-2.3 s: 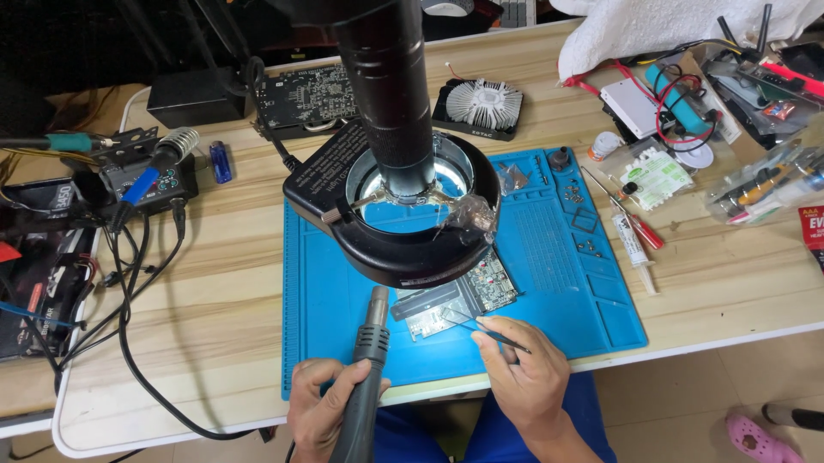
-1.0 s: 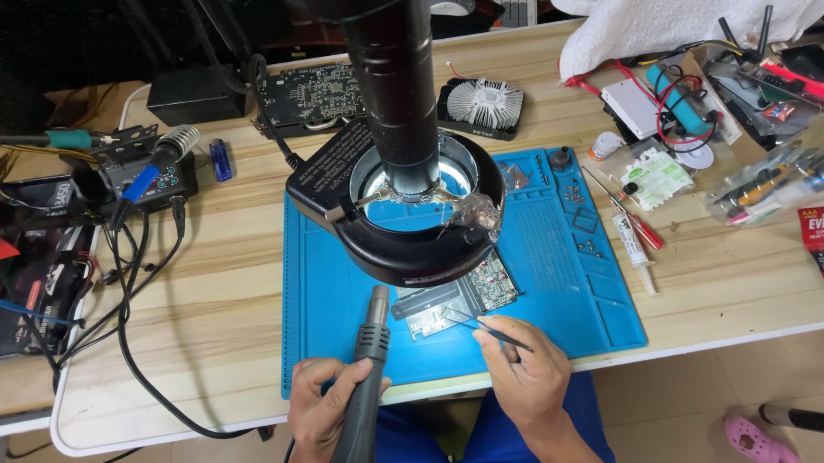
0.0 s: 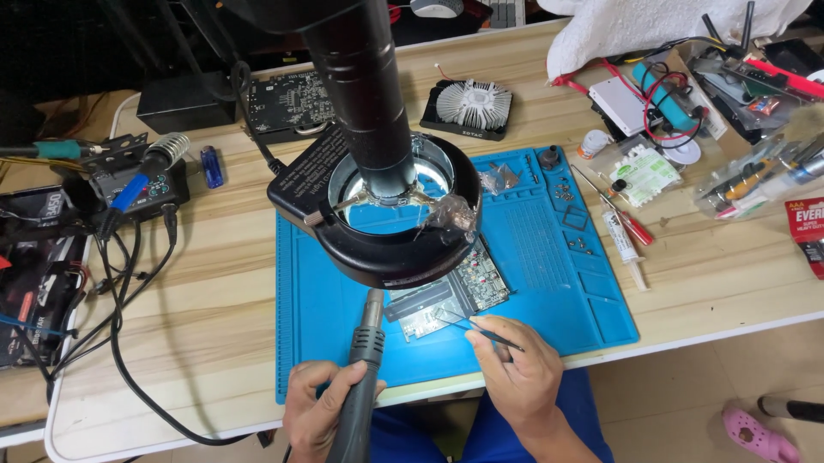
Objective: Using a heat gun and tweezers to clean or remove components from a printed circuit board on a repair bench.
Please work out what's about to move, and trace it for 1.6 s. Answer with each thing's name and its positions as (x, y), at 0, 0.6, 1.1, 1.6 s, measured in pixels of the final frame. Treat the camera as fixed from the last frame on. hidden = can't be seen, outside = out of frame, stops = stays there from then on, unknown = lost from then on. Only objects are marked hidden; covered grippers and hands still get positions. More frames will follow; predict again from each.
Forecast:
black hot air gun: (360, 374) (362, 376) (357, 389) (356, 391)

